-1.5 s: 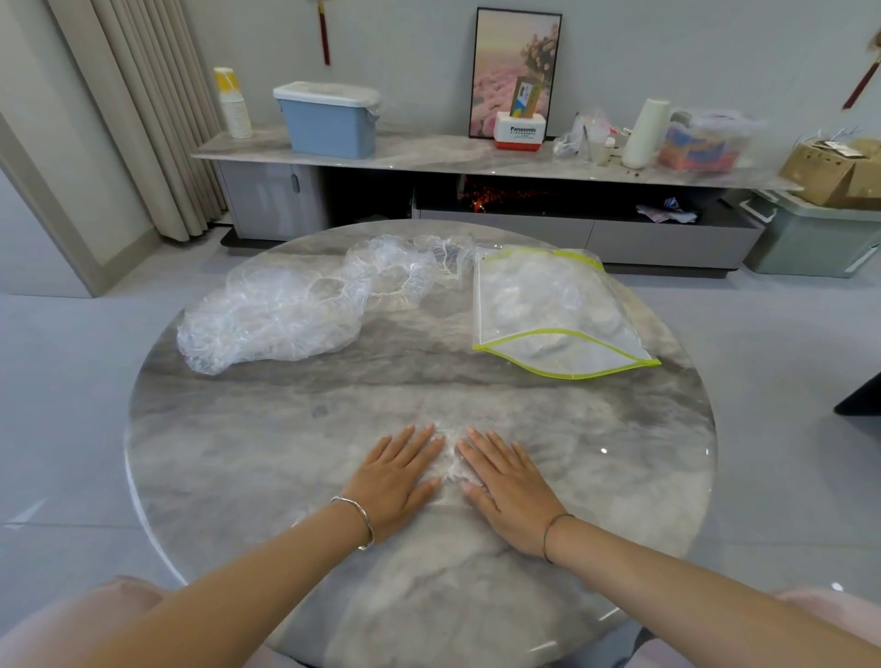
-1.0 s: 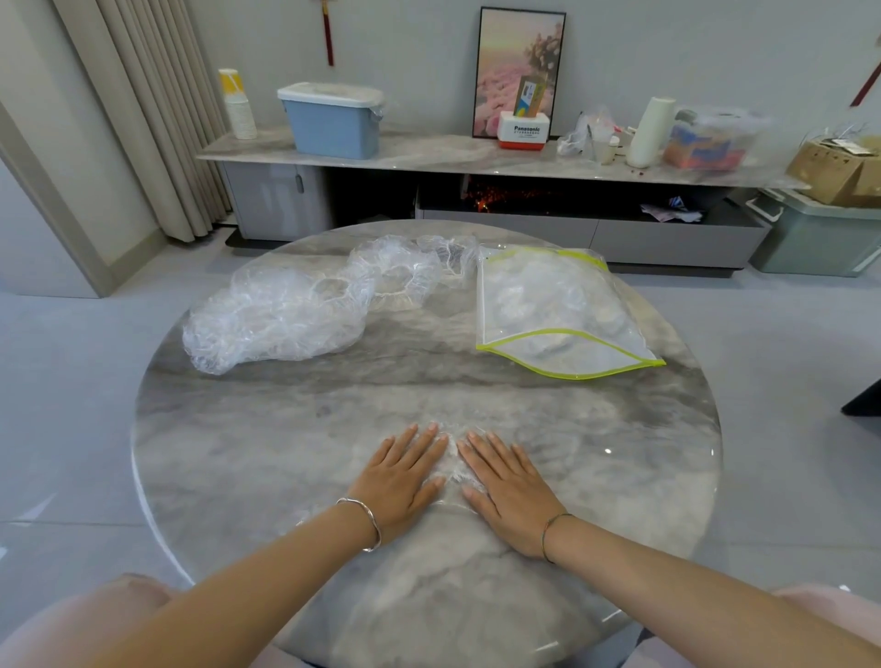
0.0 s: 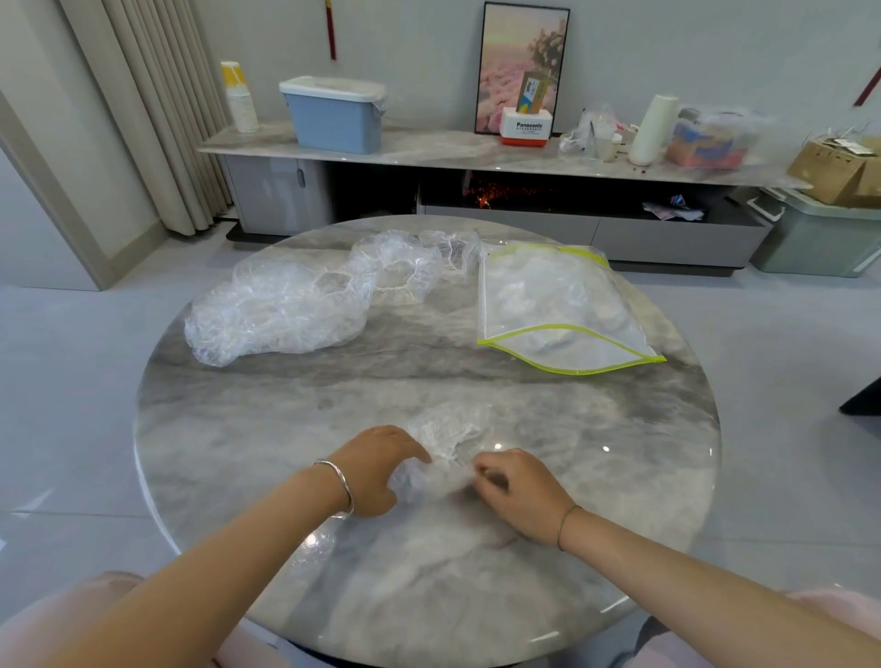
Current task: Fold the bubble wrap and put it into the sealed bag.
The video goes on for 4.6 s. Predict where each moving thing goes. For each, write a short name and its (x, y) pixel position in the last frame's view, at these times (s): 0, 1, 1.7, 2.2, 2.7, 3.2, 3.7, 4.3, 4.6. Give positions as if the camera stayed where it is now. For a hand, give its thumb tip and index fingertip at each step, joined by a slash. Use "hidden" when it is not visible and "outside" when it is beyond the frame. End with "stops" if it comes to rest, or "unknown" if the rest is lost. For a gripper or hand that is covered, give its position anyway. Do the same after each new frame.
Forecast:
clear plastic wrap: (440, 455) (455, 462) (455, 454) (458, 471) (478, 468) (454, 455) (459, 463) (477, 474) (493, 474)
left hand: (399, 487)/(436, 450) (446, 504)/(453, 446) (434, 452)/(420, 455) (435, 472)/(453, 434) (456, 497)/(453, 484) (421, 469)/(446, 447) (455, 474)/(430, 476) (473, 465)/(476, 444) (477, 480)/(494, 438)
right hand: (469, 471)/(478, 486) (461, 493)/(455, 439) (476, 462)/(482, 462) (477, 461)/(496, 448) (511, 442)/(519, 437) (477, 496)/(454, 478) (470, 464)/(473, 469) (488, 465)/(491, 445) (519, 440)/(515, 431)

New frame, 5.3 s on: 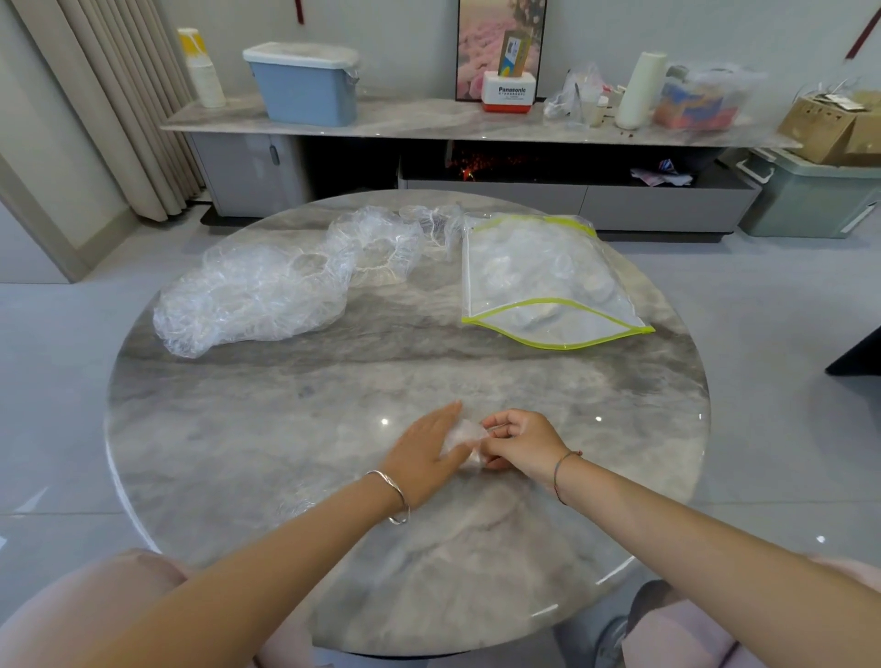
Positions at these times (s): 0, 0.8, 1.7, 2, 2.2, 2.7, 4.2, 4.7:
clear plastic wrap: (468, 441) (537, 330) hidden hidden hidden hidden hidden hidden
clear plastic wrap: (311, 270) (311, 270) (311, 270) (311, 270) (323, 276) (363, 333) (438, 435) (450, 432)
left hand: (466, 438)/(459, 396) (500, 330)/(480, 281) (471, 309)/(455, 280) (353, 317)/(334, 291) (360, 319)/(340, 287) (413, 400)/(394, 372) (382, 435)/(372, 442) (427, 421)/(434, 406)
right hand: (476, 448)/(478, 430) (553, 341)/(543, 333) (491, 315)/(483, 291) (506, 367)/(493, 348) (499, 374)/(485, 356) (475, 410)/(463, 364) (489, 424)/(499, 425) (462, 437)/(458, 390)

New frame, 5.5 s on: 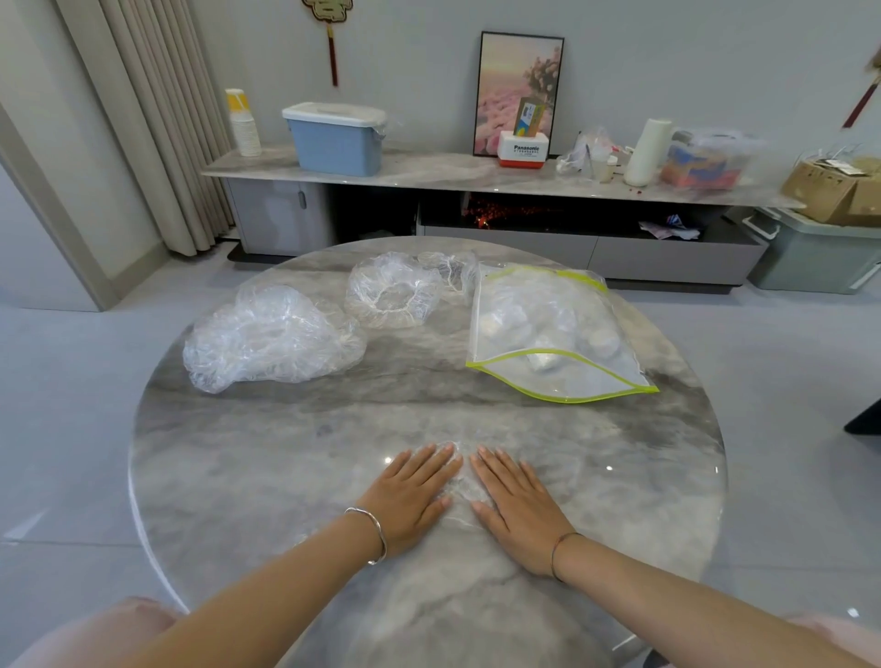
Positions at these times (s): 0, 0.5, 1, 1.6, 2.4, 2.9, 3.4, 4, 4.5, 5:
clear plastic wrap: (464, 485) (453, 467) (453, 469) (459, 480) (458, 464) (455, 475) (458, 489) stops
left hand: (445, 480)/(446, 442) (396, 471)/(434, 450) (435, 493)/(429, 475) (434, 482)/(424, 472) (464, 522)/(456, 465) (433, 473)/(435, 466) (429, 476)/(429, 430) (458, 553)/(450, 462) (467, 558)/(454, 464) (442, 508)/(453, 465)
right hand: (483, 502)/(473, 445) (450, 572)/(436, 525) (458, 477)/(455, 457) (490, 480)/(506, 454) (470, 523)/(461, 486) (481, 486)/(470, 477) (480, 472)/(497, 471) (459, 501)/(450, 464) (466, 517)/(455, 461) (479, 511)/(458, 469)

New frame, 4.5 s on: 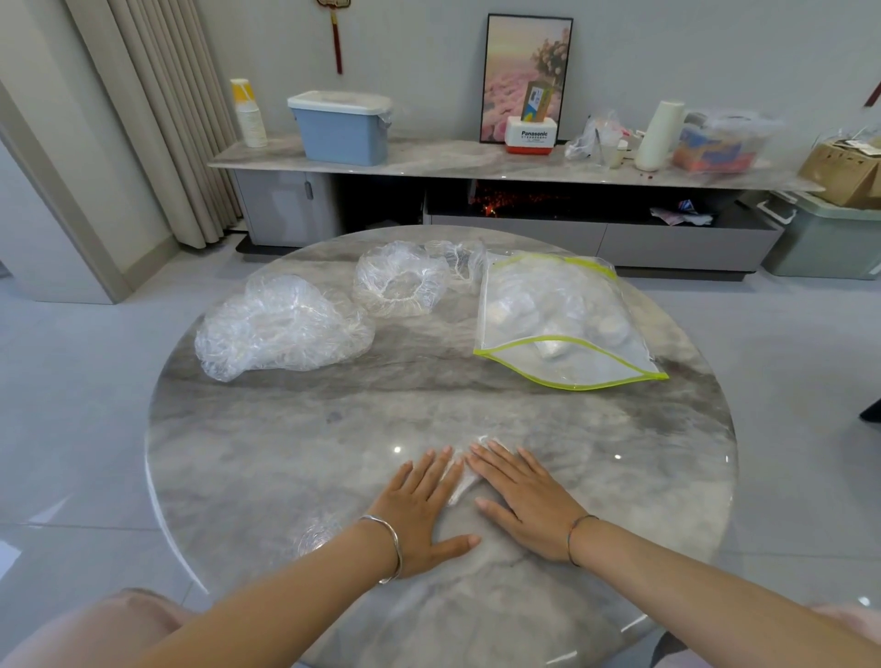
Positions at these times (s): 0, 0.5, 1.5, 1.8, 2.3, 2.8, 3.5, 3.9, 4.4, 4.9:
clear plastic wrap: (467, 475) (464, 472) (469, 470) (492, 445) (556, 360) hidden hidden hidden hidden hidden
clear plastic wrap: hidden hidden hidden hidden hidden hidden hidden (384, 348) (419, 385) (481, 464)
pile of clear plastic wraps: (282, 326) (282, 326) (282, 326) (282, 326) (282, 326) (282, 326) (327, 337) (375, 358) (381, 365) (381, 365)
left hand: (476, 540)/(463, 450) (451, 492)/(461, 451) (470, 484)/(456, 450) (483, 428)/(478, 444) (510, 371)/(486, 325) (494, 347)/(497, 323) (415, 398)/(390, 377) (402, 414)/(391, 364) (435, 434)/(453, 433) (433, 459)/(446, 474)
right hand: (475, 501)/(463, 447) (487, 495)/(466, 455) (478, 477)/(489, 452) (498, 456)/(498, 437) (556, 374)/(552, 366) (512, 339)/(504, 321) (528, 421)/(503, 389) (503, 439)/(484, 401) (499, 456)/(486, 378) (526, 457)/(541, 474)

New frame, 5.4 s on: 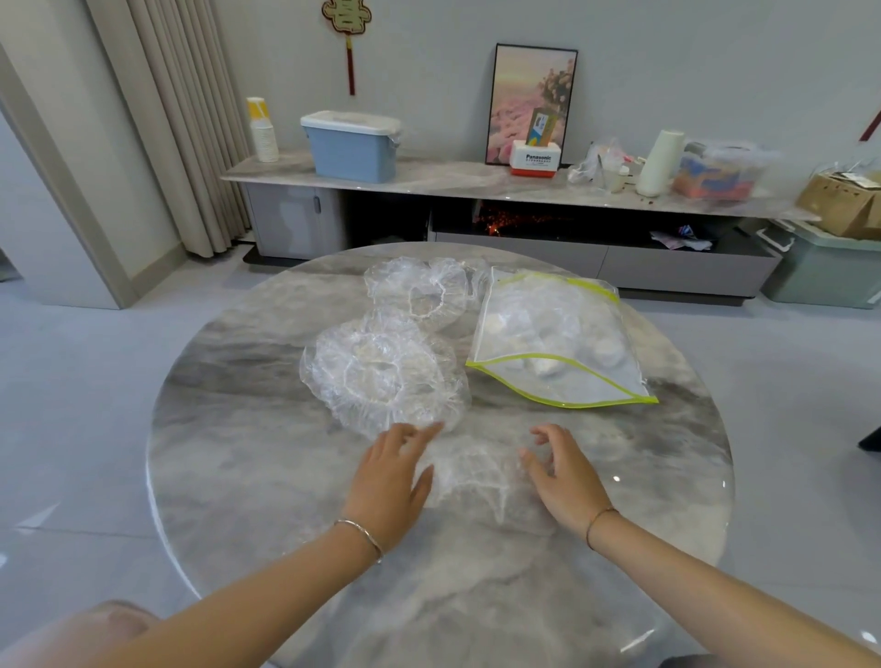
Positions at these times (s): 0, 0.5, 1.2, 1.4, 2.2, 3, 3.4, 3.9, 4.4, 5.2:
clear plastic wrap: (471, 475) (471, 484) (473, 495) (480, 483) (478, 478) (483, 483) (482, 480) (483, 483) (497, 490) (490, 500)
left hand: (431, 463)/(438, 427) (458, 505)/(462, 447) (446, 498)/(450, 479) (446, 499)/(454, 479) (448, 478)/(433, 478) (480, 514)/(480, 461) (468, 536)/(474, 491) (452, 470)/(440, 486) (491, 526)/(490, 470) (490, 530)/(488, 463)
right hand: (520, 446)/(527, 434) (496, 507)/(484, 450) (475, 578)/(463, 528) (479, 541)/(470, 537) (522, 474)/(525, 457) (489, 526)/(485, 461) (490, 537)/(484, 491) (505, 486)/(519, 504) (506, 474)/(512, 443) (493, 509)/(494, 455)

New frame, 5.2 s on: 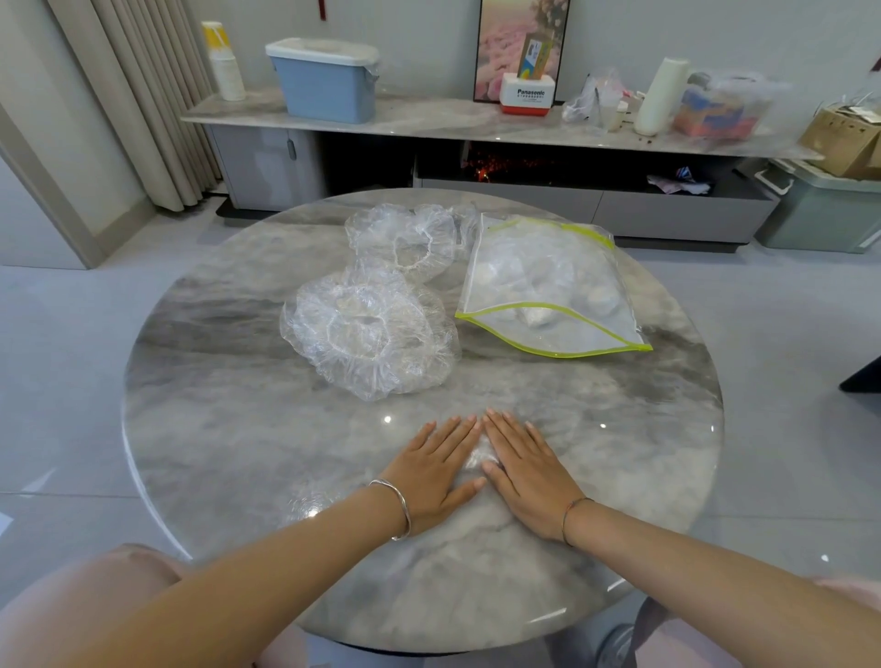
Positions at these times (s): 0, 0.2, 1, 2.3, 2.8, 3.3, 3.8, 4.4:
clear plastic wrap: (482, 452) (482, 453) (462, 452) (467, 451) (466, 451) (476, 429) (540, 337) (520, 301)
left hand: (482, 481)/(480, 416) (481, 479)/(481, 416) (430, 448)/(452, 430) (467, 463)/(461, 429) (465, 489)/(463, 418) (468, 409)/(462, 384) (496, 329)/(483, 286) (488, 305)/(497, 282)
right hand: (484, 461)/(485, 407) (487, 467)/(486, 409) (482, 497)/(465, 460) (470, 476)/(467, 422) (473, 480)/(467, 421) (480, 440)/(478, 424) (534, 351)/(557, 320) (498, 329)/(499, 303)

